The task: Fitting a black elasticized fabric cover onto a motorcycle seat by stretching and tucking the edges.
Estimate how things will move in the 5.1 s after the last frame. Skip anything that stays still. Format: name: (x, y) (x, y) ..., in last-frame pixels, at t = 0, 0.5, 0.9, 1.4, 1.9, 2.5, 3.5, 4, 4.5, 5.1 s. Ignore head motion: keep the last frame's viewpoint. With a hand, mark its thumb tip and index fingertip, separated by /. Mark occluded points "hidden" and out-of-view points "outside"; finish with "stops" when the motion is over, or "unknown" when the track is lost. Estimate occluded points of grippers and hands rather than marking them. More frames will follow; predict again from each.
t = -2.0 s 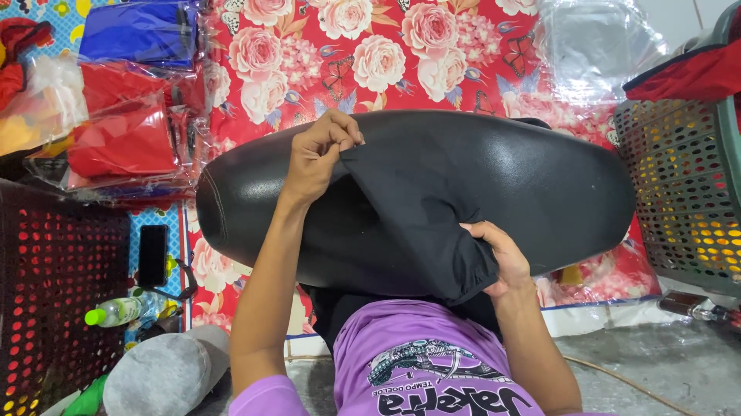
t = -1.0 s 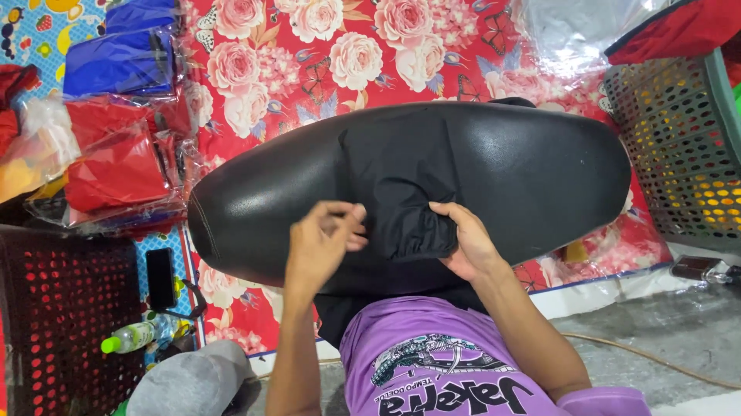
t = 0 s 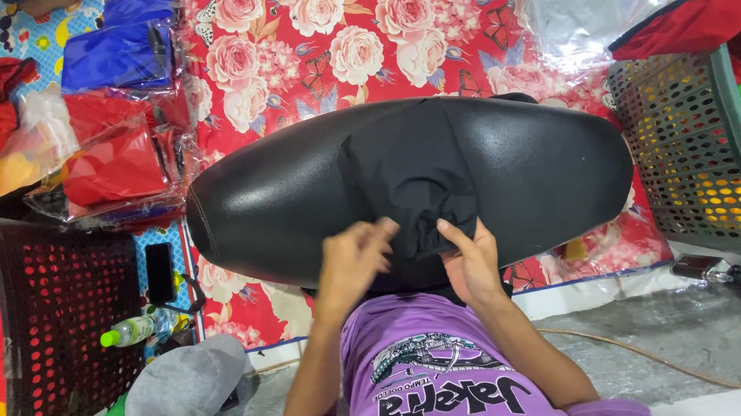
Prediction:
black elasticized fabric cover: (411, 180) (413, 180) (410, 175) (417, 170) (384, 154) (375, 149) (384, 148) (382, 154) (387, 150) (379, 148)
left hand: (391, 225)/(390, 243) (342, 148)/(351, 137) (338, 137)/(341, 133) (400, 157)/(409, 138) (431, 227)/(454, 190) (433, 227)/(448, 190) (425, 209)/(435, 182) (425, 209)/(445, 180) (424, 212)/(442, 185) (427, 211)/(440, 184)
right hand: (438, 222)/(442, 200) (442, 222)/(443, 202) (442, 219)/(440, 200) (423, 206)/(423, 190) (436, 207)/(445, 180) (392, 135)/(387, 120) (351, 122)/(355, 117) (360, 114)/(389, 105) (360, 94)/(396, 100) (340, 96)/(354, 91)

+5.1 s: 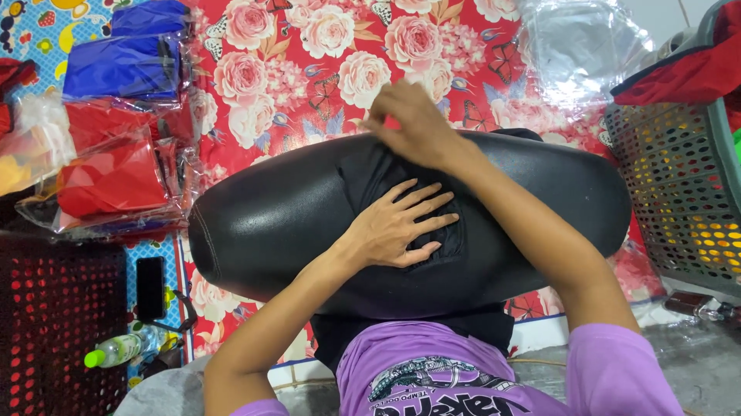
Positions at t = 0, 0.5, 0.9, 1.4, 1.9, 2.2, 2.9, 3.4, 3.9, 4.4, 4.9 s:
black elasticized fabric cover: (396, 180) (411, 191) (411, 187) (412, 183) (392, 186) (392, 192) (408, 198) (409, 194) (400, 202) (400, 199) (408, 198)
left hand: (441, 245)/(455, 219) (445, 246)/(450, 223) (448, 247)/(447, 224) (450, 250)/(451, 224) (438, 247)/(455, 220) (442, 247)/(454, 222) (443, 246)/(460, 217) (448, 243)/(473, 213) (457, 287)/(483, 239) (453, 285)/(479, 242) (392, 139)/(391, 125)
right hand: (361, 127)/(374, 123) (336, 169)/(343, 161) (338, 174)/(341, 156) (340, 163)/(347, 162) (334, 162)/(343, 156) (330, 168)/(336, 164) (376, 192)/(364, 188) (369, 190)/(346, 162) (366, 172)/(347, 150) (366, 172)/(348, 150) (489, 41)/(462, 36)

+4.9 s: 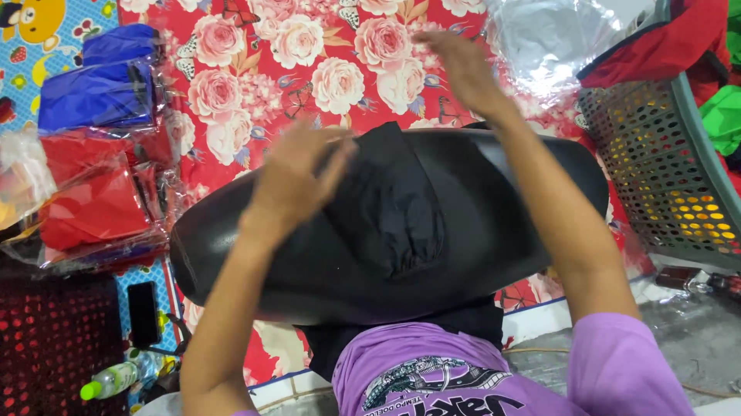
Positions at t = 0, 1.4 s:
left hand: (350, 149)/(347, 134) (331, 124)/(331, 131)
right hand: (441, 40)/(415, 38) (538, 89)/(536, 84)

